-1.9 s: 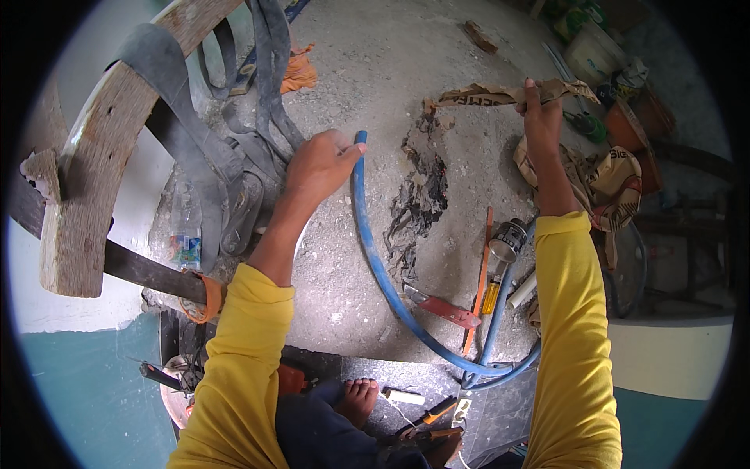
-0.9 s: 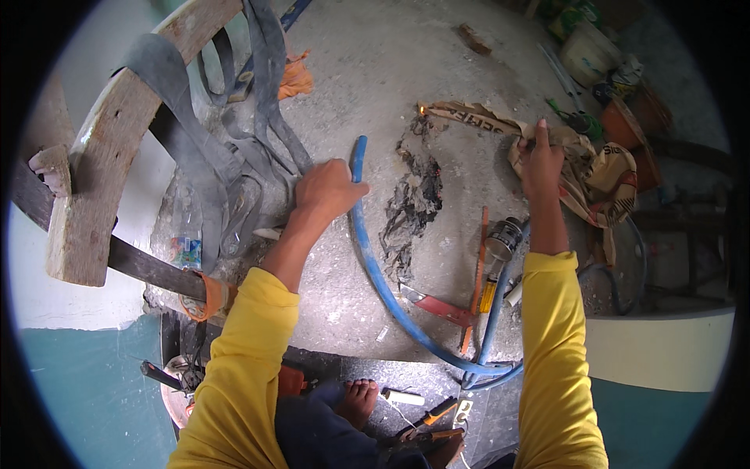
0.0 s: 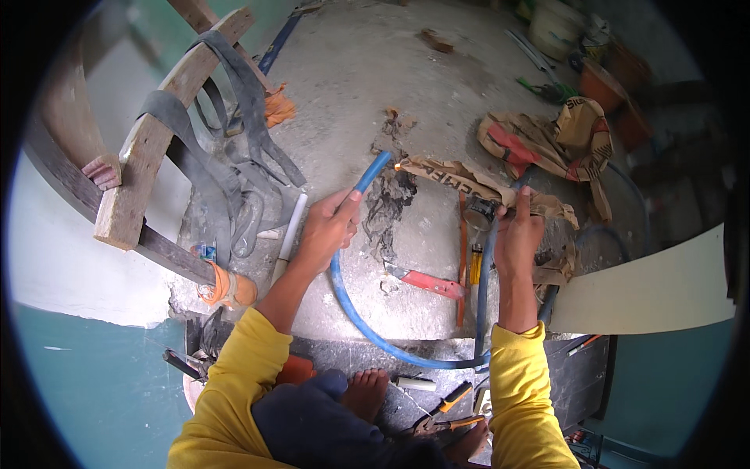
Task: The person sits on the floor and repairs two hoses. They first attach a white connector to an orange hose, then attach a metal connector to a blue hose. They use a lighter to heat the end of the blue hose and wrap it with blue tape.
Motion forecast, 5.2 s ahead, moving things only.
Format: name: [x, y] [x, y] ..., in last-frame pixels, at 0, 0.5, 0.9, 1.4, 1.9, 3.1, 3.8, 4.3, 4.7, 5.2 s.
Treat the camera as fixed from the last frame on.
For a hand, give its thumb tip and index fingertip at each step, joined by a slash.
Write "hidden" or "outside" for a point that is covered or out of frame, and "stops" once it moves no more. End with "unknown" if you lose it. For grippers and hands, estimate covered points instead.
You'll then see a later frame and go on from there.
blue hose: [366, 332] [366, 341] [364, 342] [365, 342] [367, 343] [374, 349] stops
twisted strip of brown cement-bag paper: [486, 188] [495, 207] [501, 211] [501, 214] [501, 218] [487, 221] stops
left hand: [359, 193]/[366, 198] [366, 204]/[373, 210] [368, 207]/[373, 211] stops
right hand: [529, 187]/[521, 186] [534, 209]/[526, 207] [531, 213]/[524, 210] [531, 216]/[525, 212] [522, 229]/[528, 215] [515, 241]/[522, 226] stops

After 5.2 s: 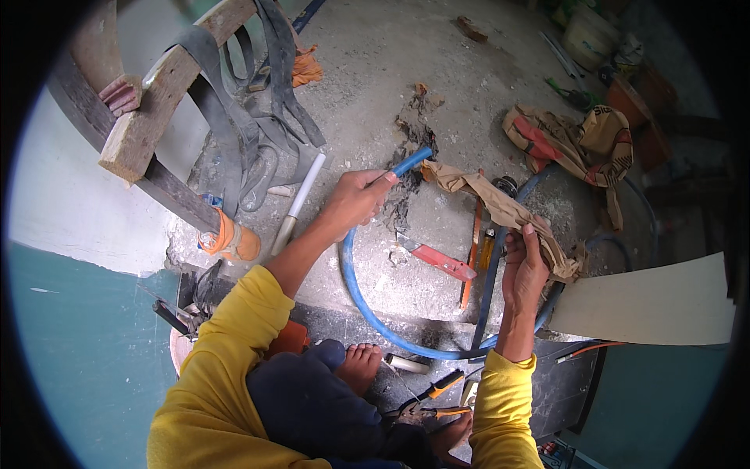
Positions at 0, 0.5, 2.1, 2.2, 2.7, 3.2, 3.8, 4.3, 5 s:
blue hose: [373, 321] [372, 320] [372, 324] [373, 325] [375, 325] [376, 326] [373, 338] [370, 336] [369, 321]
left hand: [393, 176]/[396, 184] [393, 177]/[396, 185] [392, 180]/[397, 188] [392, 182]/[398, 190] [392, 180]/[403, 189] [387, 178]/[386, 180] [388, 185]/[395, 199] [387, 181]/[395, 197] [386, 183]/[387, 191]
right hand: [531, 228]/[533, 216] [531, 227]/[532, 215] [530, 227]/[531, 216] [530, 227]/[530, 218] [530, 222]/[526, 217] [529, 223]/[524, 221] [524, 222]/[519, 221] [524, 227]/[520, 224] [527, 224]/[527, 219]

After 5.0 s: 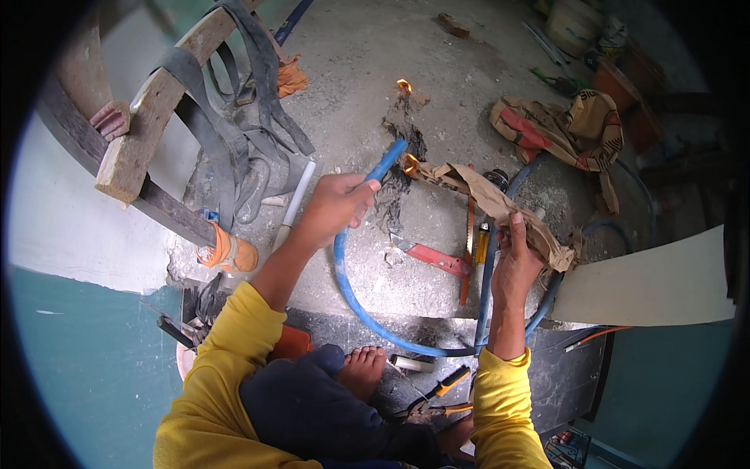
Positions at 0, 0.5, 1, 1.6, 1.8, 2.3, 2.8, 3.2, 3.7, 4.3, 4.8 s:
twisted strip of brown cement-bag paper: [495, 200] [500, 202] [501, 204] [500, 205] [498, 203] [488, 207] [477, 202] [476, 200] [480, 197] [479, 203] [481, 203]
left hand: [376, 186]/[377, 193] [380, 191]/[373, 195] [383, 193]/[377, 194] [388, 195]/[381, 196] [387, 194]/[380, 196] [384, 192]/[375, 200] [377, 187]/[373, 187] [380, 193]/[374, 195] [366, 192]/[374, 200] [360, 189]/[369, 199] [359, 190]/[372, 200]
right hand: [519, 216]/[520, 210] [520, 215]/[525, 208] [516, 218]/[523, 210] [516, 217]/[520, 211] [520, 215]/[519, 211] [510, 218]/[508, 219] [503, 218]/[498, 218] [501, 217]/[496, 218] [505, 217]/[500, 217] stops

